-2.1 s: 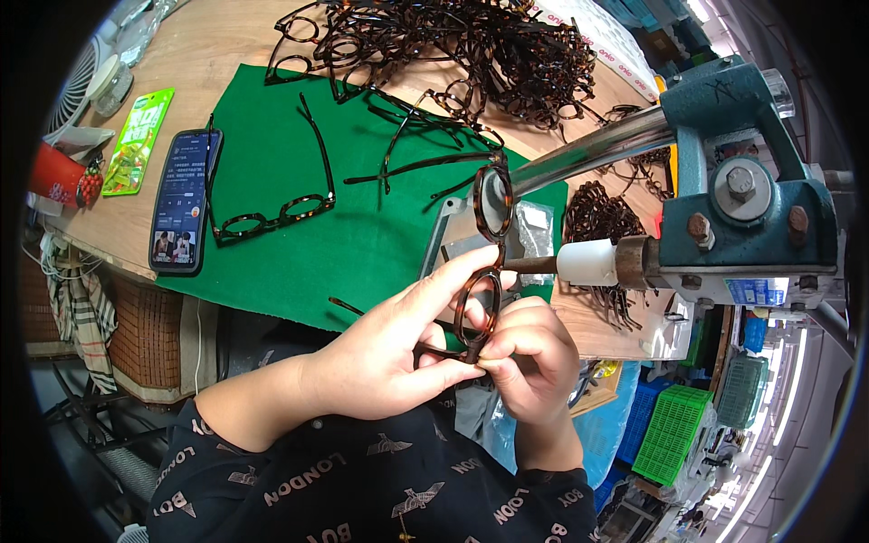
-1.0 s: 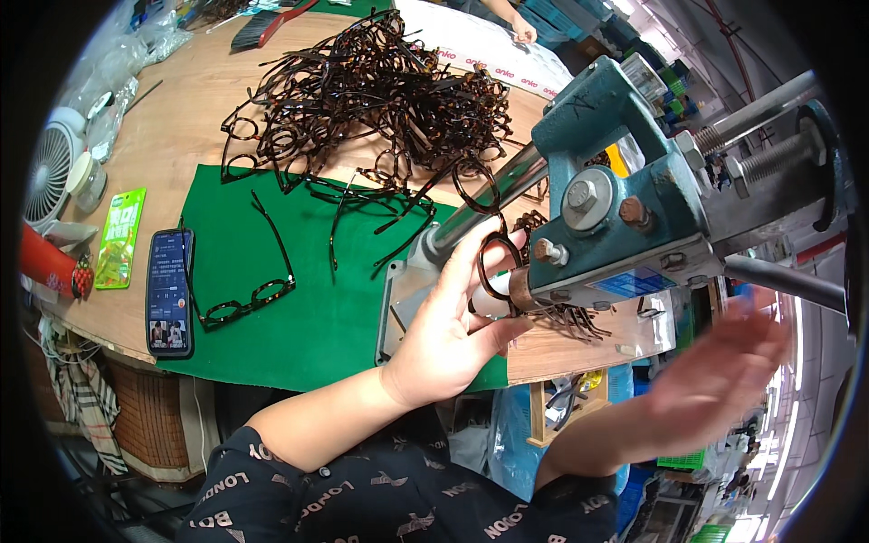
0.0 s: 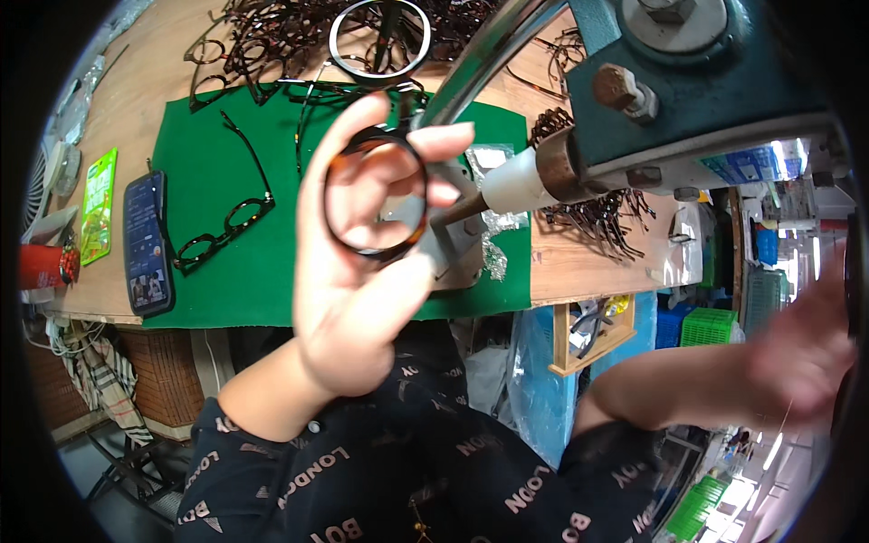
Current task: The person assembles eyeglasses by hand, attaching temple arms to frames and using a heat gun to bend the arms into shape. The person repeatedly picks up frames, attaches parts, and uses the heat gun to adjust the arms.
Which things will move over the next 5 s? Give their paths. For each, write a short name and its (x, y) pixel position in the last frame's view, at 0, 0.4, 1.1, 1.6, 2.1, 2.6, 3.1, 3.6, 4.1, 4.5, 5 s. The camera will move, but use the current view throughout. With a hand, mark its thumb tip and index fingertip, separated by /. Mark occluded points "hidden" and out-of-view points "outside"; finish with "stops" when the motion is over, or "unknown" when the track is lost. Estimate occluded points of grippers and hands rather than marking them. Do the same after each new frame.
tortoiseshell round eyeglass frame: (387, 111) (388, 178) (347, 371) (393, 373) (400, 369) (428, 383) (430, 382) (427, 386) (493, 287) (529, 274) (557, 279)
left hand: (446, 257)/(389, 95) (380, 325)/(371, 166) (421, 420)/(418, 418) (439, 406)/(457, 373) (454, 385)/(459, 371) (470, 400)/(462, 402) (466, 400)/(456, 405) (465, 404)/(456, 410) (556, 282)/(546, 319) (593, 246)/(580, 307) (606, 244)/(604, 299)
right hand: (800, 319)/(804, 260) (517, 285)/(522, 280) (511, 288)/(517, 283) (511, 291)/(516, 284) (508, 291)/(513, 285) (488, 311)/(495, 308) (451, 324)/(462, 318) (460, 326)/(464, 309) (554, 306)/(568, 294) (579, 306)/(587, 296) (815, 323)/(836, 268)

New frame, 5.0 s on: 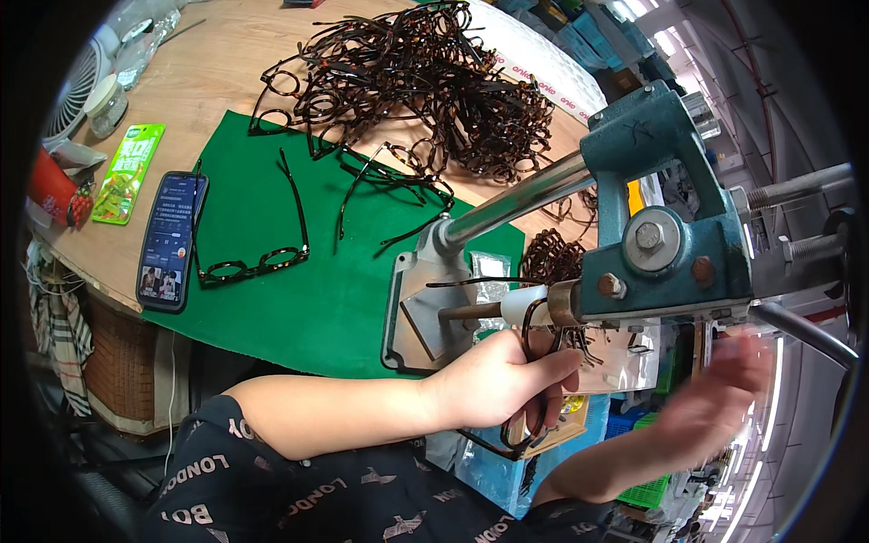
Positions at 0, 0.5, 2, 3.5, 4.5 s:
tortoiseshell round eyeglass frame: (532, 369) (528, 374) (280, 286) (293, 295) (293, 295)
tortoiseshell round eyeglass frame: (405, 183) (405, 183) (405, 183) (376, 358) (352, 314)
metal lever handle of the press: (808, 334) hidden (771, 305) hidden hidden
left hand: (572, 347)/(565, 385) (560, 353)/(560, 385) (316, 268)/(280, 249) (349, 369)/(345, 360) (357, 401)/(327, 311)

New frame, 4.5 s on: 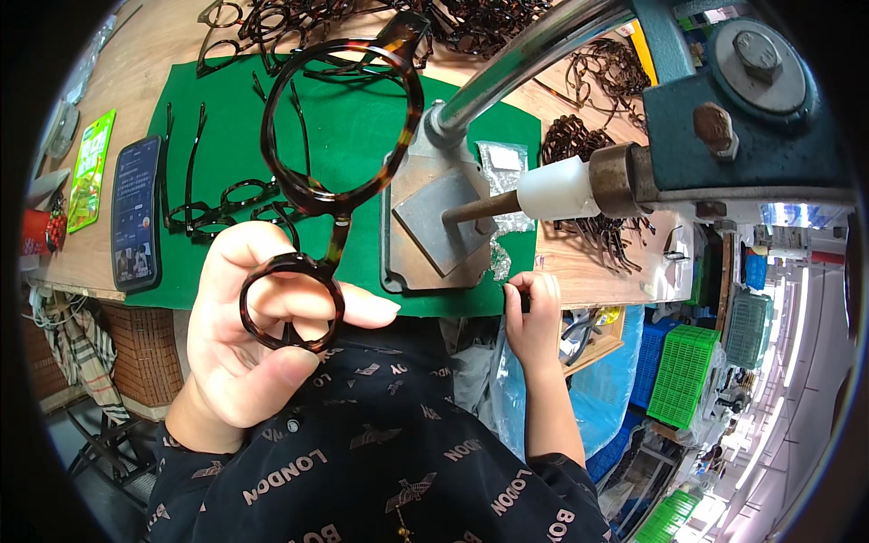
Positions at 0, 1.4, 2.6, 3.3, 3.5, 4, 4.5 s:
tortoiseshell round eyeglass frame: (323, 233) (334, 220) (367, 202) (385, 214) (407, 218) (433, 220) (434, 220)
left hand: (313, 361)/(279, 235) (317, 338)/(318, 199) (380, 354)/(351, 183) (385, 360)/(372, 195) (410, 367)/(402, 205) (434, 356)/(433, 219) (429, 349)/(432, 209)
right hand: (509, 286)/(516, 285) (511, 302)/(517, 295) (504, 294)/(509, 292) (502, 296)/(508, 293) (505, 295)/(507, 292) (439, 342)/(450, 333) (440, 341)/(451, 328)

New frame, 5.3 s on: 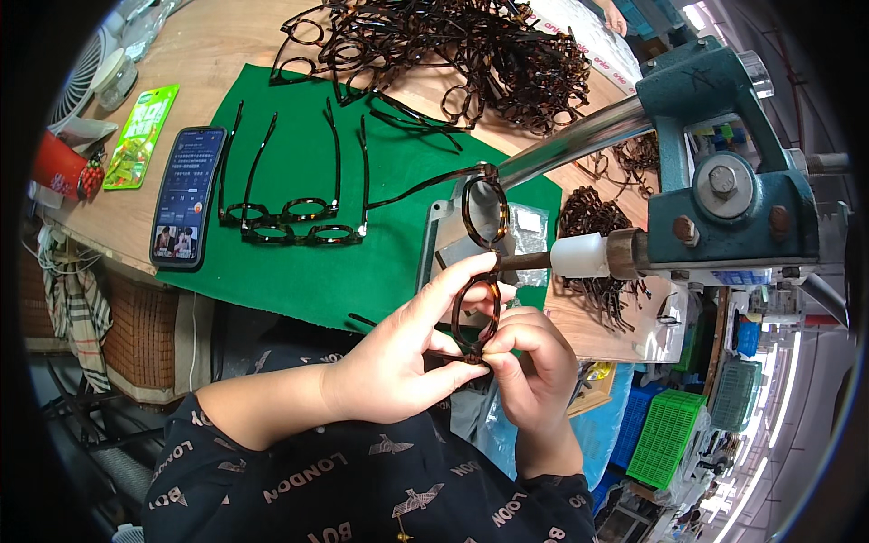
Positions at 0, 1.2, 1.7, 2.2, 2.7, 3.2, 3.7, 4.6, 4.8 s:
tortoiseshell round eyeglass frame: (483, 262) (570, 183) (577, 178) (549, 168) (475, 209) (435, 376) (443, 397) (448, 397) (450, 402)
metal lever handle of the press: (826, 295) (826, 295) (807, 348) (824, 294) stops
left hand: (476, 373)/(489, 253) (585, 306)/(577, 177) (606, 295)/(578, 171) (563, 296)/(538, 153) (467, 313)/(456, 196) (488, 401)/(474, 401) (485, 408)/(474, 410) (487, 414)/(473, 418) (488, 415)/(472, 420)
right hand: (484, 351)/(490, 344) (645, 341)/(640, 316) unknown

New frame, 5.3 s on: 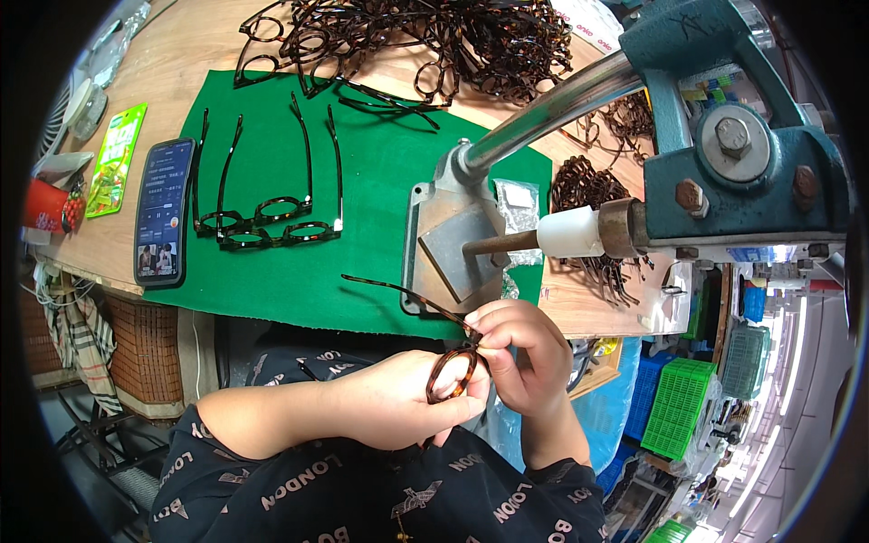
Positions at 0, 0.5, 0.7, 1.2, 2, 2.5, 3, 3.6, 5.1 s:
tortoiseshell round eyeglass frame: (443, 398) (448, 407) (474, 384) (561, 316) (589, 318) (591, 317) (473, 293) (260, 216) (260, 216)
metal lever handle of the press: (843, 272) (843, 272) (843, 272) (843, 272) (843, 272) (808, 347) (843, 275) stops
left hand: (483, 409)/(469, 414) (492, 419)/(475, 422) (523, 393)/(506, 400) (610, 284)/(589, 340) (631, 276)/(621, 333) (620, 283)/(616, 337) (508, 298)/(494, 306) (298, 114)/(278, 111) (301, 244)/(291, 87)
right hand: (482, 343)/(488, 342) (491, 350)/(500, 336) (528, 325)/(535, 306) (583, 328)/(588, 321) unknown

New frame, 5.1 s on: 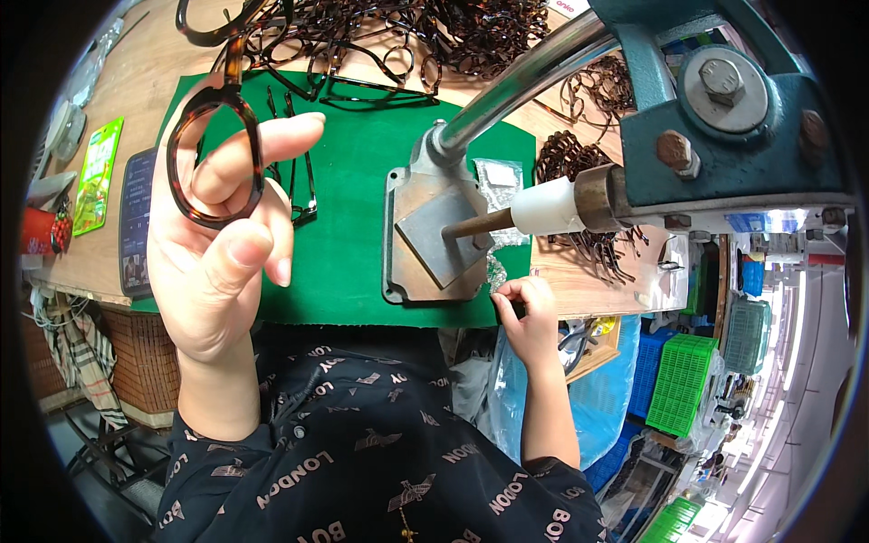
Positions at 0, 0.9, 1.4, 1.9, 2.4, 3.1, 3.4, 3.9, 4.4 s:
tortoiseshell round eyeglass frame: (228, 71) (299, 96) (324, 102) (433, 188) (459, 225) stops
left hand: (245, 241)/(239, 84) (337, 304)/(268, 75) (363, 305)/(289, 84) (435, 352)/(420, 170) (444, 340)/(460, 215) (447, 336)/(462, 213) (449, 339)/(462, 211) (454, 346)/(466, 210) (460, 345)/(469, 211)
right hand: (498, 299)/(505, 295) (508, 303)/(512, 300) (506, 307)/(510, 302) (504, 307)/(508, 303) (461, 334)/(471, 324) (461, 324)/(471, 318) (463, 326)/(472, 320) (468, 331)/(475, 324) (476, 336)/(485, 320)

